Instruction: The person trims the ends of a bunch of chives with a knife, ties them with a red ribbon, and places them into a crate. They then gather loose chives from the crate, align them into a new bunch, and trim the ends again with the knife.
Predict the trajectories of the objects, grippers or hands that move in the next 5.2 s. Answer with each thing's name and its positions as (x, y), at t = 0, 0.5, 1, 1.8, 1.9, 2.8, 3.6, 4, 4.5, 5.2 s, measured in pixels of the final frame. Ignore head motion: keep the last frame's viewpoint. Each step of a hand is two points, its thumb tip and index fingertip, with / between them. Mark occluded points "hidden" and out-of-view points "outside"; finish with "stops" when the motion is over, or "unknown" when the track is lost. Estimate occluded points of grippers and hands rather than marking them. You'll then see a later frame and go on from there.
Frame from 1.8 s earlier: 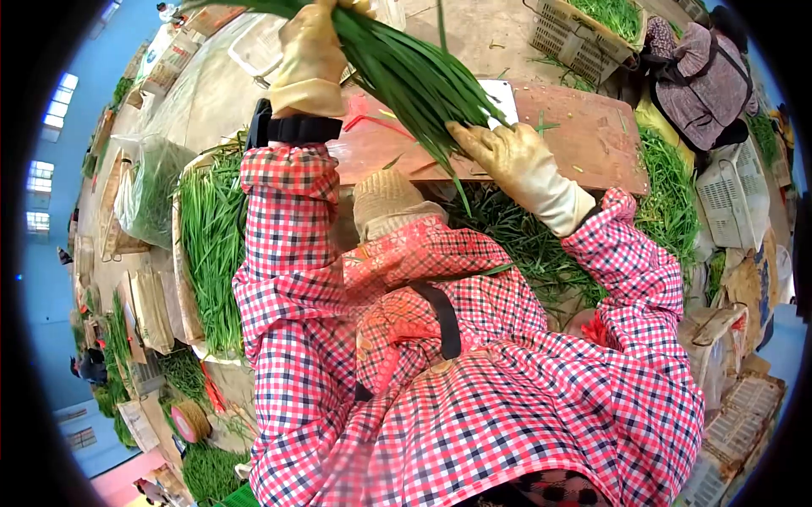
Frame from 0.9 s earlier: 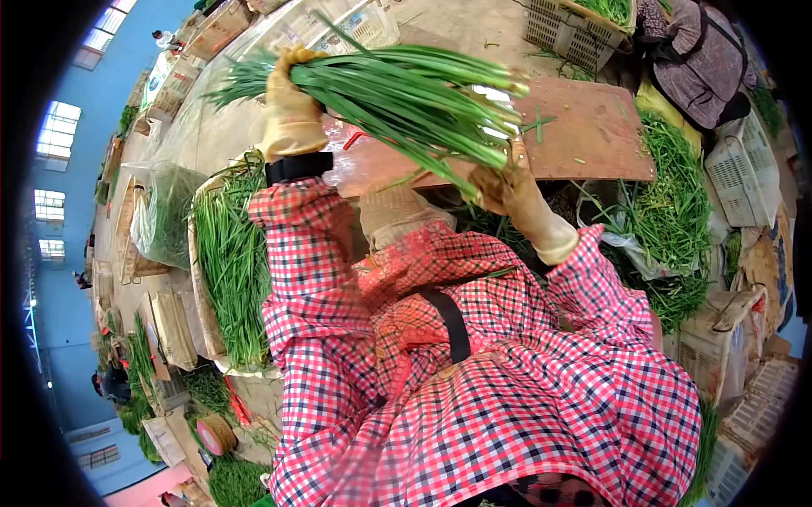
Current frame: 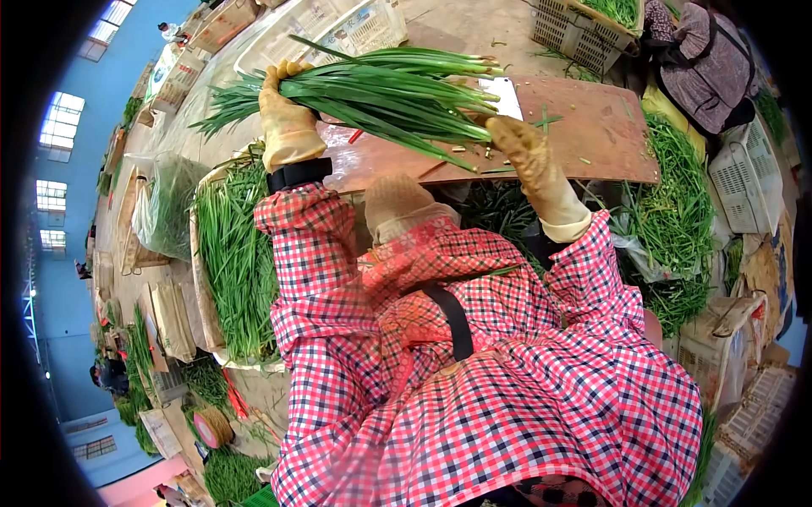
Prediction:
bunch of green chives: (365, 93) (357, 97) (358, 107) (379, 113) (379, 119) (378, 122) (377, 134) (372, 136) (374, 135) (372, 143)
left hand: (267, 70)/(282, 66) (266, 61)/(283, 61) (265, 88)/(278, 84) (284, 91)/(297, 95) (279, 94)/(291, 93) (288, 95)/(300, 95) (295, 92)/(308, 92) (291, 102)/(304, 102) (288, 98)/(300, 101) (286, 108)/(298, 110)
right hand: (496, 132)/(482, 121) (458, 133)/(458, 129) (519, 181)/(521, 173) (475, 157)/(464, 119) (482, 172)/(463, 133) (548, 207)/(538, 194) (540, 171)/(530, 157) (536, 166)/(528, 156) (488, 173)/(494, 140) (471, 165)/(487, 121)

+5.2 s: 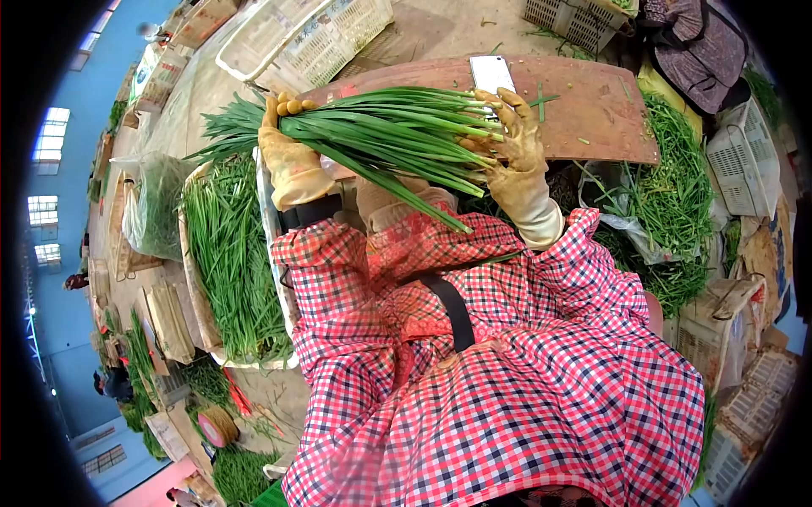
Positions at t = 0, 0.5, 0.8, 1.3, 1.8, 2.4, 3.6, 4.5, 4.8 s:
bunch of green chives: (362, 131) (363, 130) (369, 130) (370, 143) (364, 135) (357, 158) (343, 170) (344, 177) (333, 194)
left hand: (268, 99)/(281, 100) (272, 101)/(284, 102) (278, 96)/(290, 97) (287, 93)/(302, 94) (263, 110)/(276, 102) (259, 121)/(269, 123) (253, 130)/(264, 127) (249, 142)/(256, 143) (222, 158)/(230, 163)
right hand: (470, 151)/(486, 103) (534, 150)/(533, 142) (516, 155)/(505, 143) (495, 174)/(491, 160) (481, 169)/(486, 137) (451, 231)/(467, 215) (458, 199)/(440, 184) (447, 251)/(438, 201) (493, 179)/(487, 155)

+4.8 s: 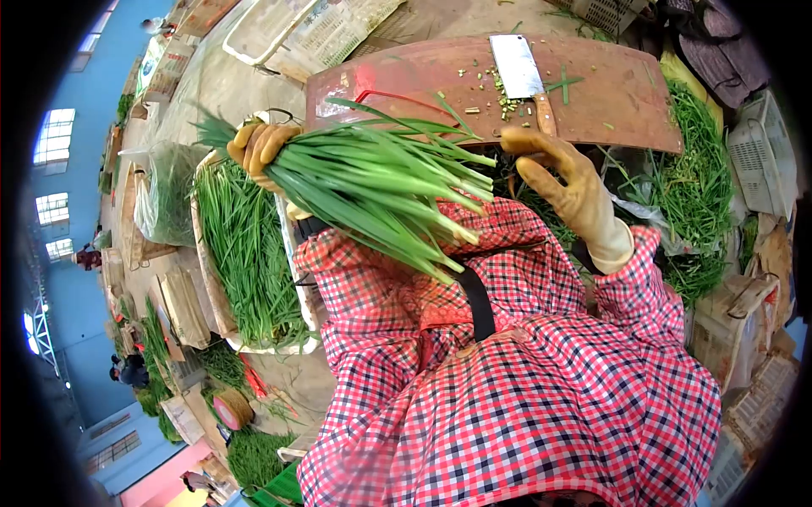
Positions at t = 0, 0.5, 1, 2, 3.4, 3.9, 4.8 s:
bunch of green chives: (349, 177) (343, 200) (341, 220) (338, 217) (375, 147) (364, 113) (392, 159)
left hand: (229, 145)/(238, 150) (208, 182)/(221, 186) (199, 217)/(225, 225) (206, 235)/(229, 235) (269, 132)/(278, 116) (300, 119)/(290, 104) (311, 147)/(322, 148)
right hand: (521, 164)/(514, 138) (518, 164)/(511, 167) (556, 117)/(545, 114) (544, 183)/(529, 194) (496, 172)/(486, 148) (557, 158)/(552, 132) (543, 89)/(535, 82)

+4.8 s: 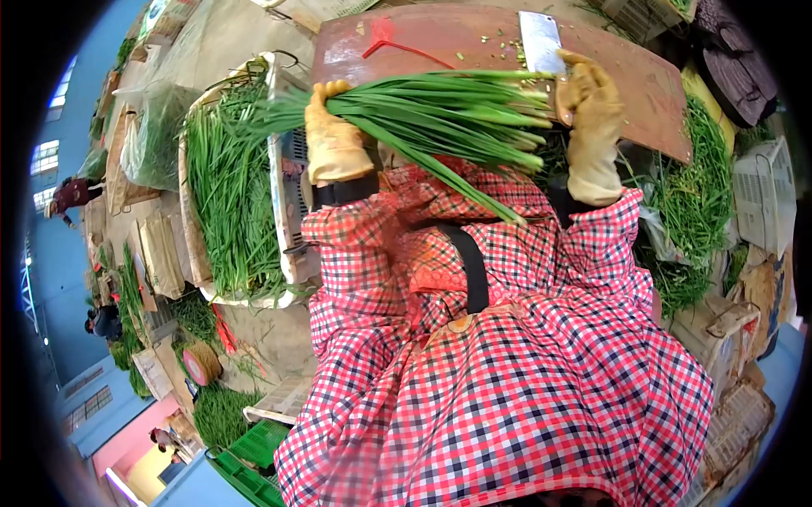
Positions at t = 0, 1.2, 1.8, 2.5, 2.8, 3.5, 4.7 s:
left hand: (314, 88)/(326, 90) (311, 111)/(321, 116) (309, 112)/(318, 118) (319, 120)/(333, 113) (317, 118)/(327, 123) (319, 119)/(335, 111) (362, 145)/(340, 133)
right hand: (576, 66)/(568, 58) (521, 99)/(525, 102) (506, 127)/(505, 125) (543, 148)/(551, 131) (483, 108)/(517, 121) (514, 122)/(516, 113) (497, 103)/(497, 89)

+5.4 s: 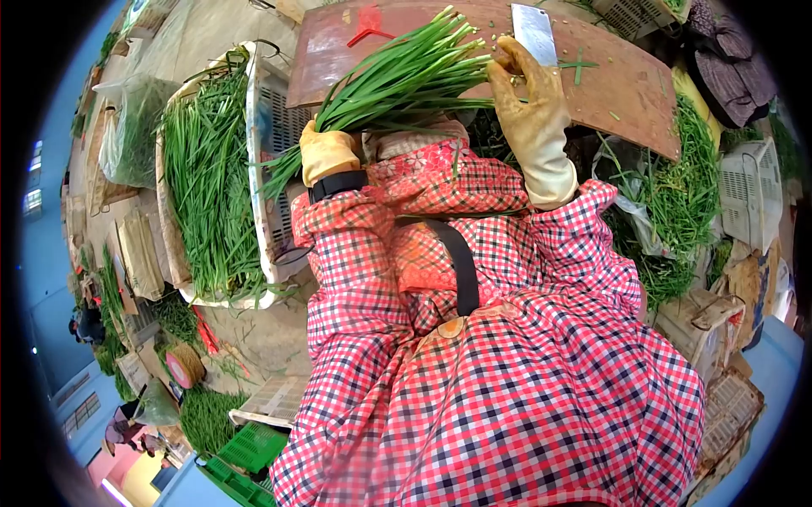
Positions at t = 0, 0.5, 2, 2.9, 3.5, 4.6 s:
right hand: (492, 69)/(505, 48) (486, 81)/(492, 54) (450, 75)/(471, 44) (492, 80)/(494, 54) (620, 152)/(615, 137) (471, 77)/(485, 68)

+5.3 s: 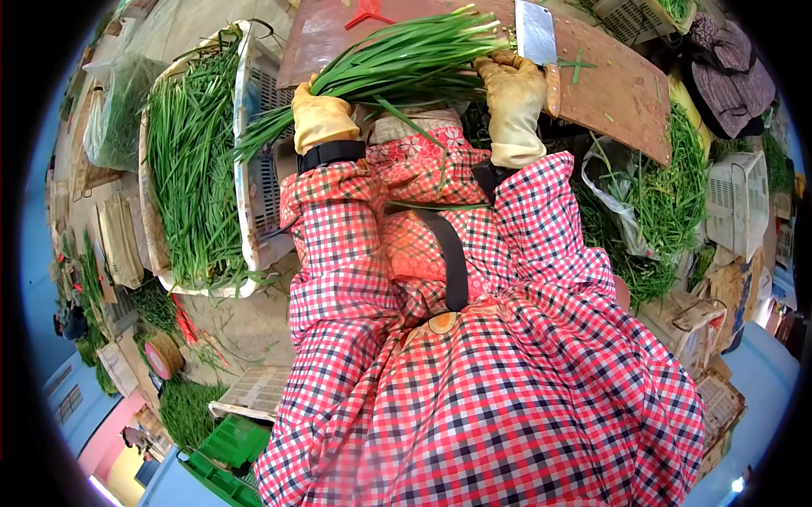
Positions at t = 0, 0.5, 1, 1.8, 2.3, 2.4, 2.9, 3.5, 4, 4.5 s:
right hand: (475, 59)/(489, 58) (466, 64)/(487, 55) (464, 63)/(474, 54) (487, 81)/(482, 66) (574, 85)/(563, 77) (618, 112)/(607, 101) (474, 77)/(491, 67) (446, 81)/(463, 77) (451, 64)/(469, 74) (470, 68)/(464, 69)

